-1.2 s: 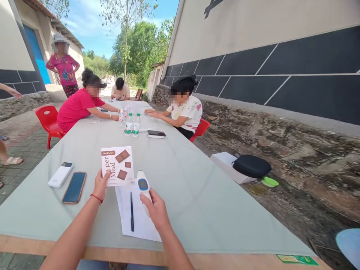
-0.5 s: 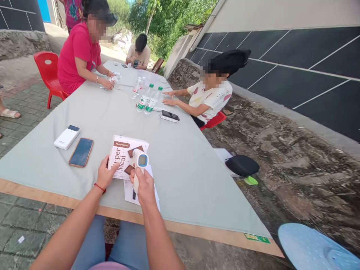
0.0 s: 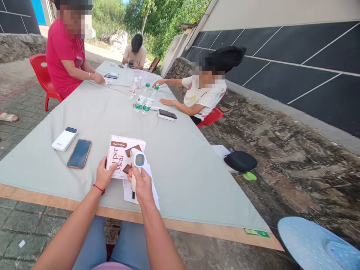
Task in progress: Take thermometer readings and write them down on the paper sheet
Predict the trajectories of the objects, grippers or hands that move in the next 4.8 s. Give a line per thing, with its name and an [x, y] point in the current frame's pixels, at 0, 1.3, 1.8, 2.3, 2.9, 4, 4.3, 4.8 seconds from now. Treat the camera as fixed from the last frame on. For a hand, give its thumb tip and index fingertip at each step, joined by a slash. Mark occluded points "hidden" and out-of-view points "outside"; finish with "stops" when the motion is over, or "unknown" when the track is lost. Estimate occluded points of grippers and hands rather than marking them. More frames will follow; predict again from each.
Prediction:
white and brown Super Meal box: [125, 157] [138, 123] [140, 131] stops
white and blue infrared thermometer: [137, 165] [341, 184] [164, 175] stops
black pen: [133, 194] [133, 194] [133, 194] [157, 173] [177, 174] [151, 196] [147, 194] [144, 194]
left hand: [116, 163]/[112, 156] [131, 130]/[125, 126] [122, 157]/[119, 154] [118, 174]/[118, 169] [122, 181]/[126, 179] [123, 185]/[127, 184] stops
right hand: [134, 165]/[130, 170] [198, 180]/[183, 182] [156, 181]/[159, 173] [153, 177]/[150, 175] [168, 177]/[166, 176] [135, 190]/[133, 188] [133, 192]/[132, 194] [131, 192]/[131, 194]

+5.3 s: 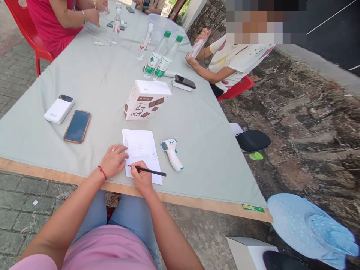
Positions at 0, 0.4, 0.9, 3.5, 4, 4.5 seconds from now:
white and brown Super Meal box: [146, 100] [146, 100] [146, 100] [126, 137] stops
white and blue infrared thermometer: [172, 154] [172, 154] [172, 154] hidden [140, 147] [158, 149]

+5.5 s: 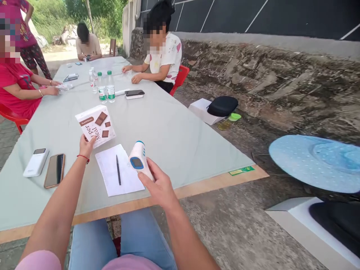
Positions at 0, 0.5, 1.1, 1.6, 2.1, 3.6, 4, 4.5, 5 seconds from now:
white and brown Super Meal box: [97, 126] [107, 125] stops
white and blue infrared thermometer: [141, 161] [147, 157] [149, 164] stops
black pen: [118, 170] [118, 170] [121, 171] [129, 191] [126, 189] [127, 188] [128, 188] [130, 188] [133, 186]
left hand: [96, 136]/[91, 134] [98, 142]/[92, 139] [104, 182]/[109, 180] [109, 185]/[117, 180] [112, 187]/[113, 179] stops
right hand: [141, 173]/[140, 160] [147, 162]/[150, 158] [126, 171]/[122, 163] [120, 186]/[120, 182] [117, 189]/[119, 191] [117, 189]/[119, 192] [118, 188]/[119, 191] [118, 188]/[120, 190] [122, 181]/[121, 180]

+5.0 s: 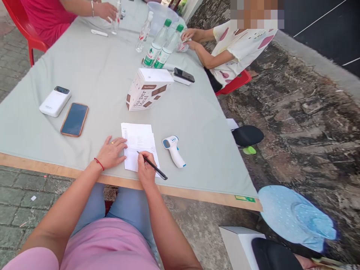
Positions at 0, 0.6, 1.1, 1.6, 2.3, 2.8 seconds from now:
white and brown Super Meal box: [148, 89] [144, 84] [139, 90] [125, 119] [125, 120] [124, 116]
white and blue infrared thermometer: [174, 151] [170, 141] [176, 140] [143, 129] [140, 128] [142, 125]
black pen: [152, 165] [138, 147] [138, 147] hidden hidden hidden
left hand: [124, 157]/[127, 150] [131, 109]/[122, 96] [131, 101]/[123, 94] [115, 127]/[109, 118] [116, 128]/[110, 119] [117, 125]/[111, 118]
right hand: [141, 155]/[138, 154] [164, 147]/[172, 140] [170, 147]/[168, 144] [137, 131]/[135, 139] [135, 129]/[132, 135] [136, 127]/[135, 136]

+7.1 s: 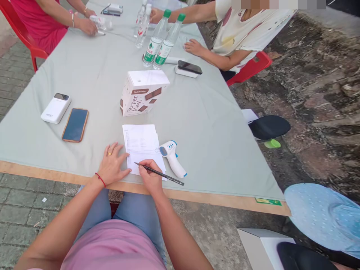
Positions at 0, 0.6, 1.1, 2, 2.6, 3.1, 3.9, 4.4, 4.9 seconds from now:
white and blue infrared thermometer: [173, 158] [173, 158] [173, 158] [173, 158] [173, 158] [173, 158] [173, 158] [173, 158] [167, 151]
black pen: [160, 173] [150, 174] [150, 174] [151, 174] [151, 173] [151, 173] [155, 175] [153, 168] [143, 153]
left hand: [129, 169]/[128, 155] [129, 167]/[128, 156] [126, 167]/[128, 156] [126, 167]/[128, 156] [126, 167]/[129, 156] [126, 168]/[128, 156] [125, 167]/[128, 156] [124, 149]/[124, 135] [132, 108]/[123, 94]
right hand: [139, 166]/[139, 165] [133, 167]/[133, 169] [133, 167]/[133, 169] [133, 167]/[134, 169] [134, 166]/[134, 169] [134, 166]/[134, 169] [138, 165]/[137, 167] [156, 156]/[149, 146] [164, 159]/[170, 152]

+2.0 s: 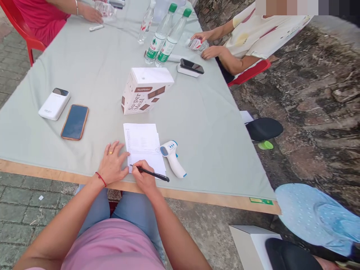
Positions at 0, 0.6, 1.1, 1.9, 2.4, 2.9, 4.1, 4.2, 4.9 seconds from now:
white and brown Super Meal box: [146, 91] [146, 91] [146, 91] [146, 91] [146, 91] [147, 85] [126, 135] [126, 134] [129, 134]
white and blue infrared thermometer: [173, 158] [173, 158] [173, 158] [173, 158] [173, 158] [167, 151] [140, 148] [139, 148] [142, 150]
black pen: [151, 173] [151, 173] [151, 173] [155, 175] [153, 167] [143, 152] hidden hidden hidden
left hand: [127, 167]/[129, 155] [127, 166]/[129, 155] [126, 167]/[128, 155] [125, 166]/[128, 155] [124, 148]/[125, 134] [134, 106]/[124, 91] [116, 144]/[112, 132] [116, 144]/[112, 132] [113, 143]/[108, 131]
right hand: [134, 166]/[134, 169] [135, 166]/[135, 168] [135, 166]/[135, 169] [139, 165]/[138, 167] [157, 156]/[150, 145] [165, 158]/[170, 151] [131, 149]/[129, 153] [130, 150]/[129, 153] [135, 153]/[132, 156]

